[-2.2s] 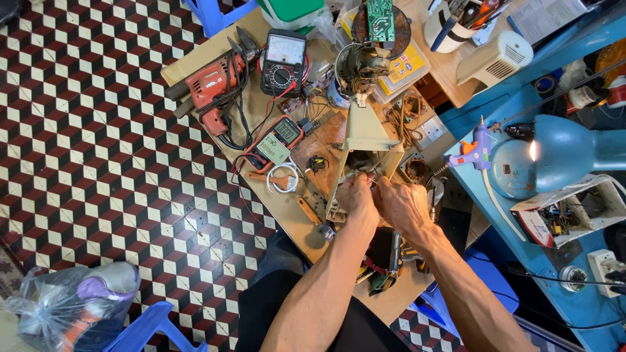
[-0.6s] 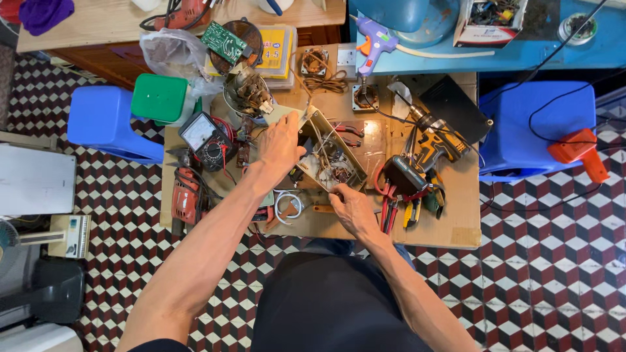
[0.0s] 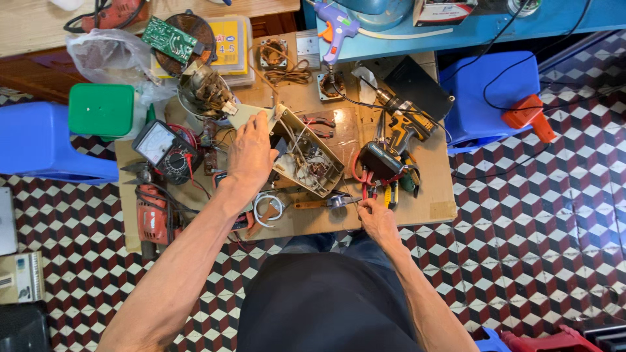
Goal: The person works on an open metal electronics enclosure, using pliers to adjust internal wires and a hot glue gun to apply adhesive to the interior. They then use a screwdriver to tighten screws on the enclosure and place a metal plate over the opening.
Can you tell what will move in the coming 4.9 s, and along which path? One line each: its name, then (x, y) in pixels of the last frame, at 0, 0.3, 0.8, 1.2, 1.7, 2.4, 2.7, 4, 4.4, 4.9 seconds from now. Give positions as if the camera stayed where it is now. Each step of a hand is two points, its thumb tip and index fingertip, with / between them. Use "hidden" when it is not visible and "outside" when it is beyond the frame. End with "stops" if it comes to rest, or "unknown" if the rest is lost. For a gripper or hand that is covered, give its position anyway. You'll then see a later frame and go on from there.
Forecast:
left hand: (275, 154)/(263, 117) (273, 154)/(260, 119) (291, 133)/(275, 101) (336, 164)/(326, 167) (363, 213)/(355, 199) (329, 220)/(320, 205) (324, 219)/(319, 205) (333, 238)/(331, 226) (361, 181)/(355, 177) (364, 170)/(365, 174)
right hand: (360, 207)/(359, 208) (376, 209)/(375, 212) (415, 210)/(421, 208) (419, 198)/(422, 194) (412, 191)/(413, 189) (392, 172)/(408, 158) (379, 200)/(382, 199) (361, 193)/(365, 189) (418, 184)/(422, 177) (393, 160)/(405, 141)

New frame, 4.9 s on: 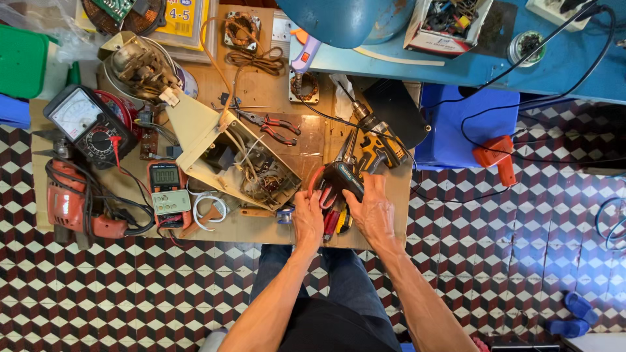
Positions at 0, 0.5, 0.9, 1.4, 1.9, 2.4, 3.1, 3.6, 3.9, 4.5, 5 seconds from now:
large red-handled scissors: (322, 184) (298, 253) (311, 220) (334, 240) (325, 240) (299, 238) (272, 231) (266, 228) (262, 217) (265, 214) (262, 208)
yellow and black cordless drill: (372, 152) (359, 152) stops
left hand: (316, 192)/(318, 194) (273, 281)/(275, 277) (277, 274)/(290, 261) (315, 267)/(332, 247) (251, 158)/(239, 146) (238, 136)/(239, 138) (236, 130)/(239, 137) (235, 135)/(237, 136) (234, 134)/(237, 134) (245, 136)/(241, 139) (242, 135)/(240, 140)
right hand: (345, 192)/(362, 173) (329, 186)/(347, 168) (337, 209)/(329, 197) (329, 275)/(326, 242) (318, 241)/(321, 232) (289, 229)/(301, 240) (256, 220)/(293, 230) (255, 221)/(289, 233) (254, 211)/(277, 224) (254, 211)/(287, 216) (250, 215)/(285, 199)

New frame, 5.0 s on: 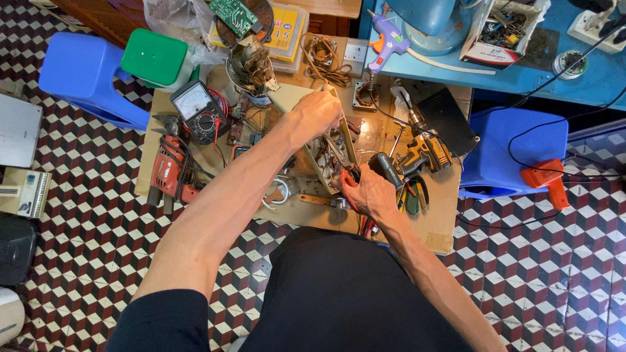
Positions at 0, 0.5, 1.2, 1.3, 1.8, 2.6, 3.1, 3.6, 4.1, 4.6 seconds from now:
beige open fan housing with motor: (317, 135) (317, 135) (317, 135) (317, 135) (317, 135) (321, 130) (311, 125) (310, 121) (314, 121) (313, 125)
large red-handled scissors: (345, 172) (346, 179) (354, 185) (375, 203) (440, 221) (436, 198) stops
left hand: (331, 119)/(329, 123) (328, 117)/(328, 121) (351, 117)/(344, 114) (348, 112)/(341, 114) (372, 192)/(372, 186) (319, 123)/(299, 113) (309, 124)/(300, 132) (309, 124)/(300, 136) (309, 122)/(297, 127) (307, 125)/(297, 128)
right hand: (332, 180)/(357, 178) (333, 181)/(350, 193) (343, 193)/(359, 197) (366, 207)/(377, 205) (421, 226)/(433, 232) (400, 197)/(405, 191) (339, 127)/(333, 124) (318, 129)/(322, 128) (317, 131)/(322, 129) (324, 138)/(326, 131)

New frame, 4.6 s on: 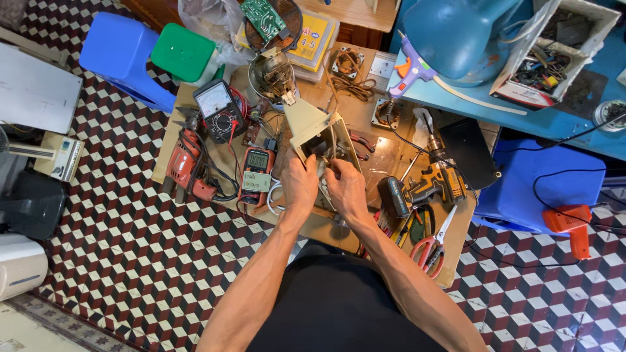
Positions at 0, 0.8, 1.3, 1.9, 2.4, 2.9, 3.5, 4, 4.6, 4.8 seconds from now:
beige open fan housing with motor: (324, 149) (327, 154) (327, 153) (328, 152) (333, 146) (333, 143) (339, 150) (333, 165) (344, 168) (344, 168)
left hand: (314, 154)/(303, 154) (311, 156)/(302, 160) (309, 150)/(303, 156) (316, 142)/(295, 131) (326, 135)/(313, 131) (323, 128)/(302, 120) (328, 145)/(314, 134) (328, 172)/(310, 156) (328, 231)/(326, 227) (316, 237)/(310, 243)
right hand: (329, 169)/(333, 160) (408, 232)/(409, 223) (427, 249)/(428, 240) (421, 256)/(418, 251) (392, 243)/(393, 235) (384, 247)/(385, 239) (384, 251)/(384, 245) (401, 265)/(402, 268) (413, 259)/(409, 260) (415, 255)/(413, 268)

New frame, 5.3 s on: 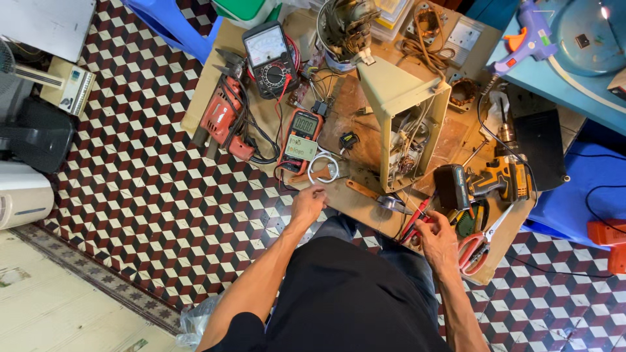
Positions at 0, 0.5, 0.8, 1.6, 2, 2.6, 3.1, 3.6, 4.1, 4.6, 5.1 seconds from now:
large red-handled scissors: (482, 242) (482, 242) (482, 242) (509, 221) outside outside outside stops
red and black needle-nose pliers: (430, 104) (430, 104) (430, 104) (430, 104) (430, 104) (430, 104) (430, 104) (430, 104) (420, 87) (459, 123) (440, 141)
left hand: (321, 192)/(323, 190) (393, 207)/(382, 207) (413, 208)/(403, 209) (450, 219)/(443, 213) (447, 197)/(437, 192) (460, 197)/(453, 194) (444, 206)/(440, 209) (402, 223)/(392, 219) (382, 201)/(376, 200) (398, 148)/(391, 145) (392, 140)/(392, 133)
right hand: (417, 221)/(427, 212) (437, 235)/(440, 229) (498, 239)/(495, 233) (479, 222)/(499, 221) outside/(616, 241) outside (607, 199)/(608, 193) (468, 152)/(467, 147) (411, 102)/(414, 86) (465, 117)/(452, 125) (437, 159)/(437, 164)

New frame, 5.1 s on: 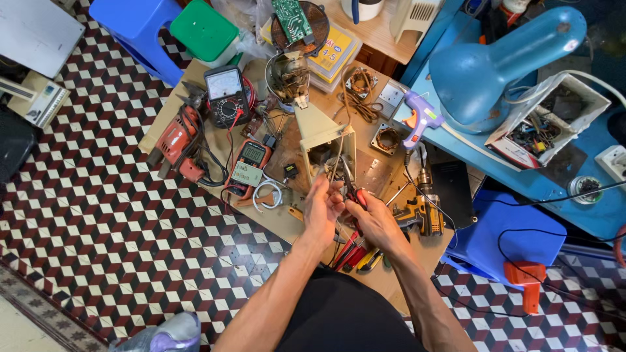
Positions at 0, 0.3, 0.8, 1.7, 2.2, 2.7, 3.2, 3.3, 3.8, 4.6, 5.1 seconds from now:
red and black needle-nose pliers: (353, 188) (347, 191) (345, 189) (343, 189) (346, 191) (344, 191) (340, 193) (340, 193) (344, 192) (396, 258) (402, 263)
left hand: (323, 182)/(326, 176) (324, 178)/(326, 174) (322, 172)/(325, 172) (327, 169)/(329, 171) (326, 164)/(326, 170) (323, 166)/(324, 169) (321, 165)/(322, 172) (320, 163)/(321, 172) (318, 162)/(319, 169) (287, 174)/(275, 154) (316, 151)/(316, 112)
right hand: (350, 203)/(353, 207) (345, 202)/(347, 208) (342, 201)/(346, 208) (345, 195)/(360, 198) (342, 195)/(355, 195) (348, 198)/(358, 190) (335, 203)/(345, 209) (335, 202)/(345, 209) (340, 200)/(350, 201) (377, 277)/(401, 264) (371, 281)/(393, 274)

